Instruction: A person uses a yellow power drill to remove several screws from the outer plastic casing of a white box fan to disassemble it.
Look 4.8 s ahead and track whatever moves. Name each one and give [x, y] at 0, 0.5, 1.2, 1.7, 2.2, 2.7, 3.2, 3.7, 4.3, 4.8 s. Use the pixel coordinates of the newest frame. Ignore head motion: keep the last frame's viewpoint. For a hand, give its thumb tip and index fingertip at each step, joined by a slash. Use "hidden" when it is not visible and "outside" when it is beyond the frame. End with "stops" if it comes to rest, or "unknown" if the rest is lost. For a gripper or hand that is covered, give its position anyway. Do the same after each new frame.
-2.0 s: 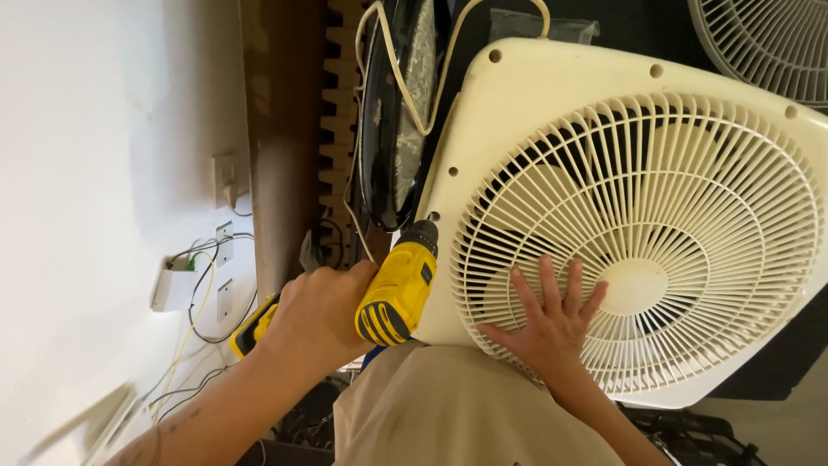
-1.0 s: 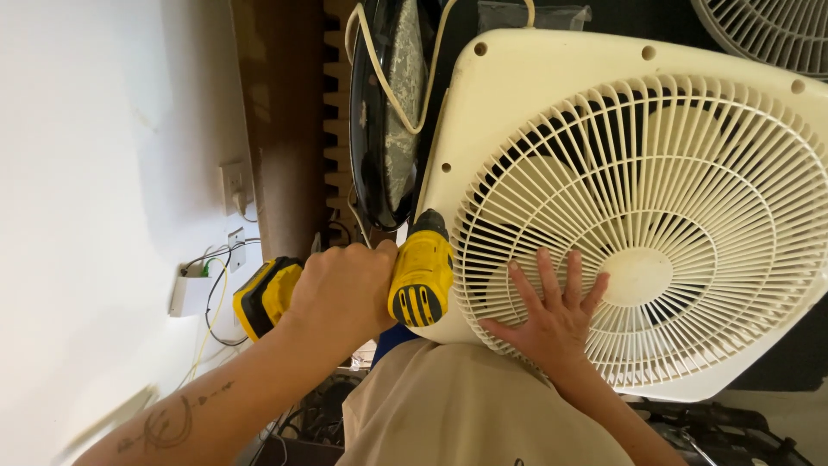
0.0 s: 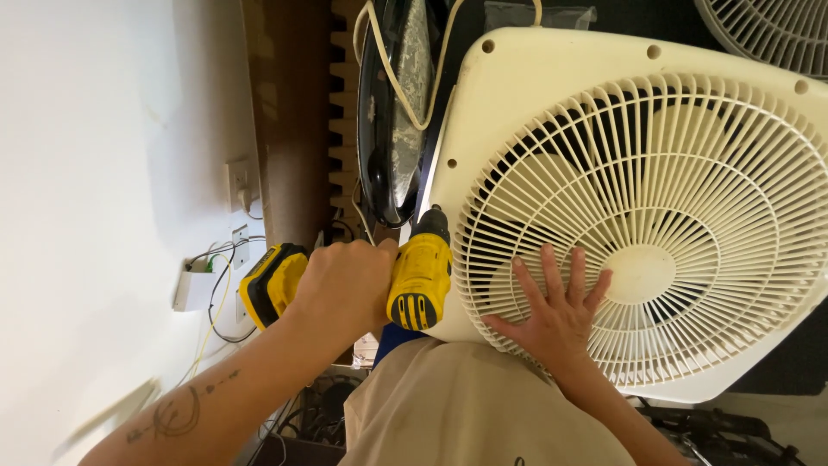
yellow cordless power drill: [404, 280] [402, 275] [379, 281] [408, 270] [397, 271] [403, 276] [378, 271] [367, 247] [386, 282] [380, 268]
left hand: [392, 298]/[381, 271] [394, 298]/[386, 259] [374, 310]/[370, 270] [406, 297]/[392, 267] [395, 302]/[378, 268] [406, 318]/[382, 273] [381, 307]/[366, 275] [378, 278]/[349, 277] [378, 318]/[374, 277] [381, 304]/[368, 268]

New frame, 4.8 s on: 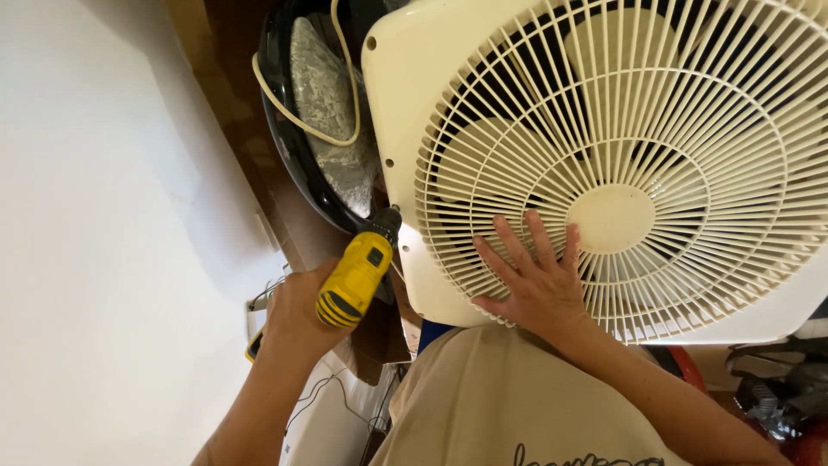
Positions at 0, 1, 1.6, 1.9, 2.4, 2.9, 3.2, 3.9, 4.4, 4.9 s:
yellow cordless power drill: [352, 280] [297, 233] [287, 153] [294, 120] [328, 96] [314, 82] [315, 88] [303, 79] [324, 54] outside
white box fan: [608, 179] [580, 180] [581, 172] [589, 163] [601, 170] [606, 172] [605, 176] [605, 173] [613, 180] [614, 185]
left hand: [359, 312]/[343, 282] [296, 259]/[281, 248] [271, 186]/[271, 171] [262, 154]/[268, 143] [297, 120]/[296, 110] [287, 122]/[294, 101] [295, 116]/[288, 100] [274, 113]/[284, 102] [296, 96]/[308, 79] [427, 15]/[427, 14]
right hand: [468, 293]/[471, 238] [463, 298]/[474, 239] [482, 279]/[483, 242] [472, 290]/[480, 237] [464, 298]/[473, 234] [459, 293]/[472, 235] [459, 296]/[473, 235] [460, 294]/[475, 235] [477, 275]/[478, 238] [470, 267]/[480, 233]

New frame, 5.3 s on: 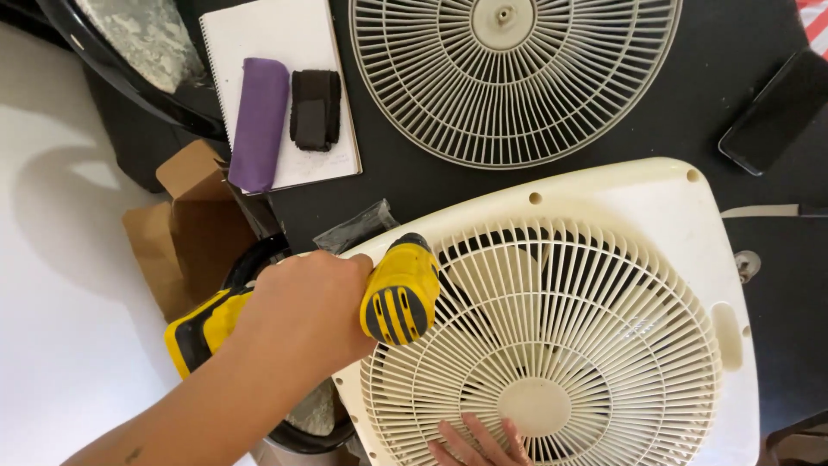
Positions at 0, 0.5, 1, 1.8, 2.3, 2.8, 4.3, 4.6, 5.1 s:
yellow cordless power drill: [386, 295] [359, 280] [380, 271] [380, 274] [336, 302] [332, 366] [504, 299] [502, 284] [525, 252]
white box fan: [538, 362] [539, 366] [536, 363] [536, 361] [526, 366] [518, 369] [517, 362] stops
left hand: [365, 324]/[353, 303] [330, 315]/[335, 293] [359, 298]/[351, 293] [354, 300]/[345, 298] [319, 340]/[309, 338] [321, 417]/[305, 402] [480, 356]/[477, 322] [475, 337]/[467, 314] [500, 292]/[489, 285]
right hand: outside/[430, 436] outside/[431, 438] outside/[430, 437] outside/[431, 434] outside/[426, 440] outside/[432, 445] [618, 218]/[620, 167] [625, 222]/[629, 169] [626, 223]/[630, 170]

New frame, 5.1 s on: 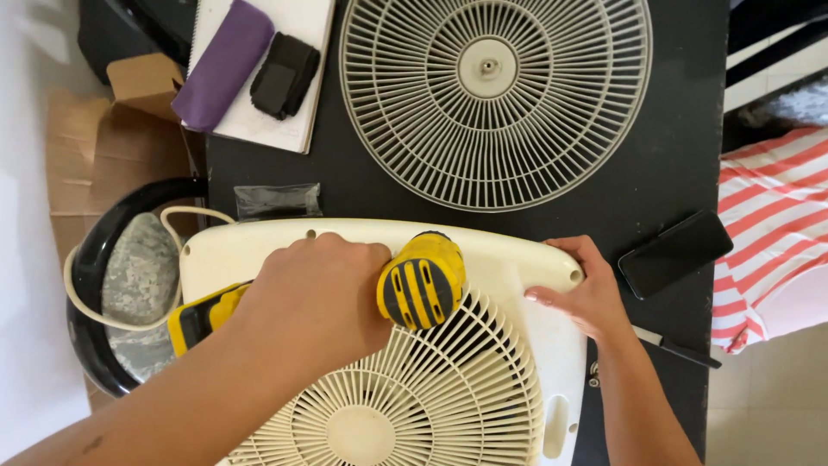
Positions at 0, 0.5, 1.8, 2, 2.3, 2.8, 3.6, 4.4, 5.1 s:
yellow cordless power drill: [408, 285] [409, 296] [372, 309] [354, 308] [370, 307] [339, 305] [536, 331] [568, 325] [557, 327]
white box fan: [383, 381] [385, 383] [387, 386] [387, 385] [385, 386] [394, 369] [438, 395] [448, 395] [436, 394]
left hand: [368, 312]/[364, 302] [390, 321]/[375, 295] [335, 355]/[339, 321] [323, 353]/[329, 328] [330, 351]/[344, 322] [346, 355]/[316, 309] [503, 357]/[504, 320] [543, 348]/[530, 324] [533, 352]/[525, 317]

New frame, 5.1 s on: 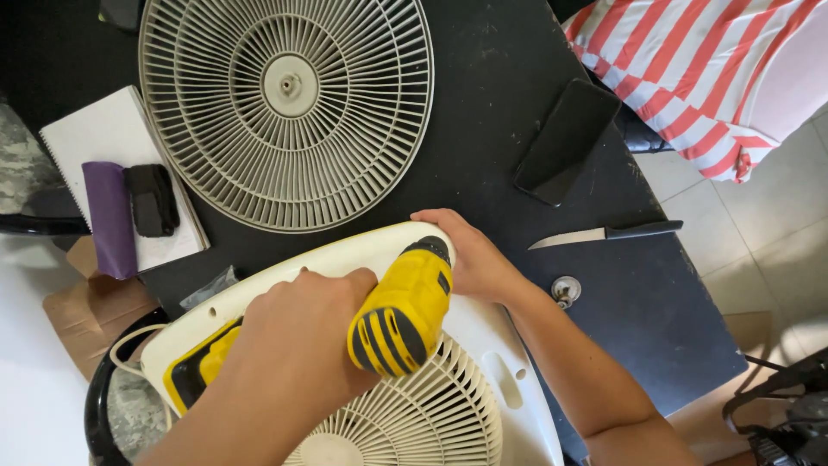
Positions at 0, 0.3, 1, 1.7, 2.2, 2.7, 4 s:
yellow cordless power drill: [393, 316] [385, 343] [446, 286] [448, 295] [443, 297] [365, 370] [450, 346]
white box fan: [362, 409] [362, 421] [358, 418] [362, 416] [364, 416] [317, 392] [334, 389]
left hand: [369, 355]/[354, 324] [354, 384]/[347, 345] [401, 318]/[395, 306] [411, 329]/[398, 308] [406, 331]/[396, 314] [340, 419]/[334, 364] [401, 343]/[399, 340]
right hand: [420, 281]/[413, 220] [417, 282]/[412, 220] [439, 263]/[420, 217] [439, 260]/[419, 216] [437, 253]/[426, 222] [420, 283]/[423, 223] [419, 274]/[430, 222]

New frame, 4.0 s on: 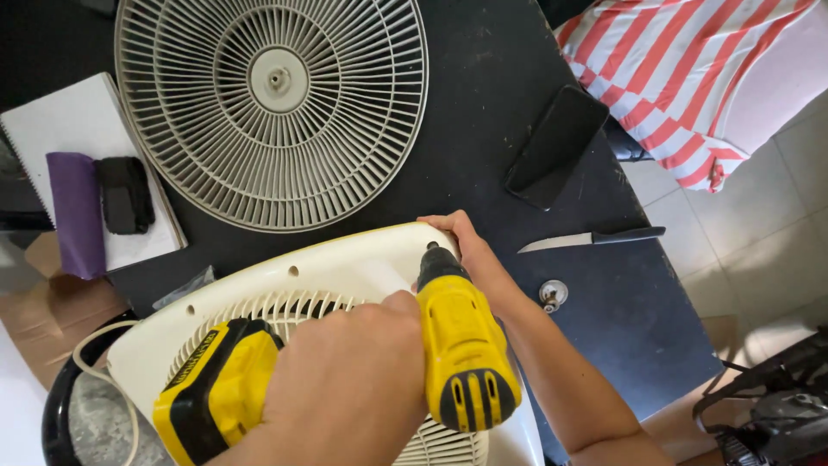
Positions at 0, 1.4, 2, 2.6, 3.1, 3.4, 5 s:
yellow cordless power drill: [448, 349] [388, 358] [381, 358] [449, 340] [449, 313] [453, 319] hidden
left hand: [398, 347]/[395, 344] [361, 386]/[353, 362] [351, 397]/[346, 364] [414, 360]/[400, 338] [419, 338]/[403, 318] [426, 344]/[406, 321] unknown
right hand: [413, 277]/[424, 224] [428, 284]/[437, 235] [434, 283]/[440, 234] [431, 274]/[436, 229] [434, 271]/[439, 234] [436, 267]/[441, 231] [494, 319]/[479, 285]

